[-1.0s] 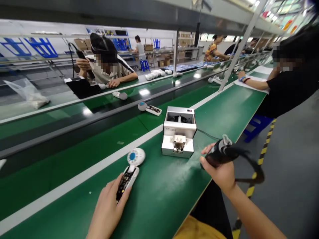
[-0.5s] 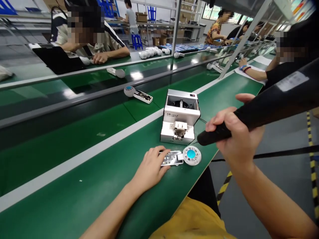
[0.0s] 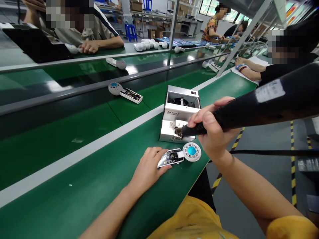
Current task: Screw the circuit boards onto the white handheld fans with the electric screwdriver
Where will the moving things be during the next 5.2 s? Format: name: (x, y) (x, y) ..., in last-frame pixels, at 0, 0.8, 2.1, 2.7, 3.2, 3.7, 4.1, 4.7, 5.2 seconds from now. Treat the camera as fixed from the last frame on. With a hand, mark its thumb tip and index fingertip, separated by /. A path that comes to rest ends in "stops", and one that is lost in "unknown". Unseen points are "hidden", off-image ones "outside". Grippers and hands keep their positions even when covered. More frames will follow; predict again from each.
black electric screwdriver: (254, 108) (244, 114) (215, 123) (232, 115) (230, 138) (229, 134) (228, 113) (201, 123) (217, 119)
right hand: (203, 112)/(216, 106) (210, 113)/(224, 106) (179, 138)/(189, 127) (199, 117)/(212, 109) (193, 149)/(200, 139) (204, 135)/(213, 120) (199, 116)/(209, 107) (165, 138)/(172, 128) (182, 128)/(193, 115)

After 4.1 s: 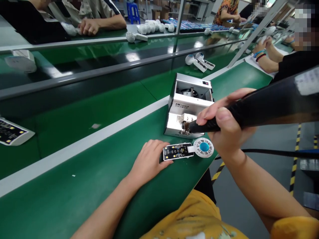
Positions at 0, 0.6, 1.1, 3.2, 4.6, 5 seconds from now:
black electric screwdriver: (259, 106) (219, 118) (246, 114) (272, 133) hidden (241, 132)
white handheld fan: (186, 150) (184, 151) (187, 150) (93, 101) (6, 128) (6, 128)
left hand: (171, 160)/(169, 146) (173, 161)/(168, 147) (172, 161)/(169, 148) (88, 112)/(92, 110) unknown
right hand: (217, 110)/(232, 99) (173, 133)/(182, 122) (196, 122)/(210, 108) (245, 129)/(250, 121) unknown

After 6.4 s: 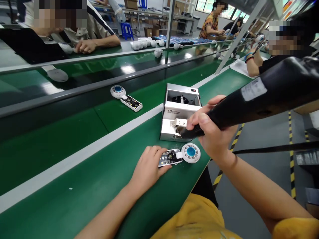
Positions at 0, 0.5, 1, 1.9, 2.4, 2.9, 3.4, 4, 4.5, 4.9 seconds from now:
black electric screwdriver: (244, 102) (219, 121) (227, 118) (227, 136) (227, 146) (225, 150) (234, 108) (231, 114) (212, 122) (197, 120)
white handheld fan: (177, 156) (174, 157) (175, 156) (170, 157) (171, 157) (170, 158) (183, 156) (182, 155) (176, 158) (176, 158)
right hand: (198, 114)/(210, 107) (185, 134)/(194, 122) (186, 128)/(197, 111) unknown

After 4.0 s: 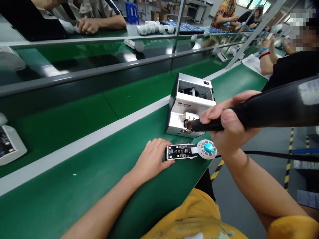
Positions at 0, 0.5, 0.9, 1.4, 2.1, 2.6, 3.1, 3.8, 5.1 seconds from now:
black electric screwdriver: (262, 110) (236, 118) (215, 114) (264, 109) (232, 141) (247, 158) (243, 141) (209, 135) (206, 134)
white handheld fan: (190, 151) (184, 153) (184, 153) (190, 152) (173, 153) (175, 151) (110, 105) (96, 98) (45, 113)
left hand: (172, 160)/(171, 147) (172, 161)/(171, 147) (173, 161)/(171, 147) (172, 160)/(171, 148) (173, 160)/(172, 149) (166, 157)/(165, 148) (95, 114)/(107, 119) (95, 108)/(83, 107) (151, 128)/(155, 128)
right hand: (225, 109)/(241, 99) (188, 133)/(197, 118) (174, 132)/(183, 120) (230, 106)/(247, 96) (187, 157)/(191, 140) (221, 168)/(228, 139) (217, 141)/(222, 132) (206, 126)/(205, 125) (205, 125)/(203, 125)

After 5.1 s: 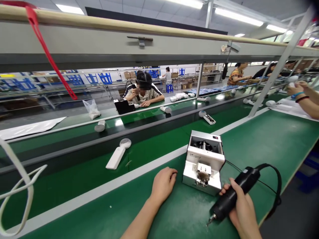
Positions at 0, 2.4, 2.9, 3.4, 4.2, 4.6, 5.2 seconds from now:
black electric screwdriver: (235, 193) hidden hidden (254, 202) (266, 166) (244, 155) (234, 175)
white handheld fan: (207, 118) (185, 121) (166, 133) (173, 150) (194, 201) (199, 206) (196, 208)
left hand: (174, 174)/(177, 174) (190, 127)/(186, 125) (166, 139)/(163, 140) unknown

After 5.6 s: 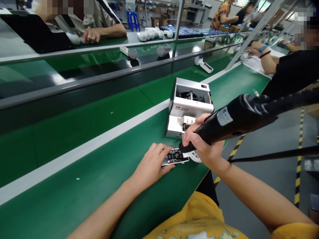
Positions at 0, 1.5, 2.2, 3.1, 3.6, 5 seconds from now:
black electric screwdriver: (224, 123) (256, 147) (240, 125) (264, 113) (246, 138) (259, 141)
white handheld fan: (180, 156) (179, 156) (184, 156) (189, 154) (178, 155) (107, 110)
left hand: (172, 165)/(174, 151) (169, 168)/(171, 146) (172, 165)/(171, 151) (172, 165)/(171, 151) (173, 165)/(172, 151) (95, 118)/(108, 120)
right hand: (187, 136)/(197, 123) (212, 154)/(221, 133) (193, 137)/(204, 122) (225, 112)/(245, 100) (198, 146)/(207, 130) (239, 140)/(245, 129)

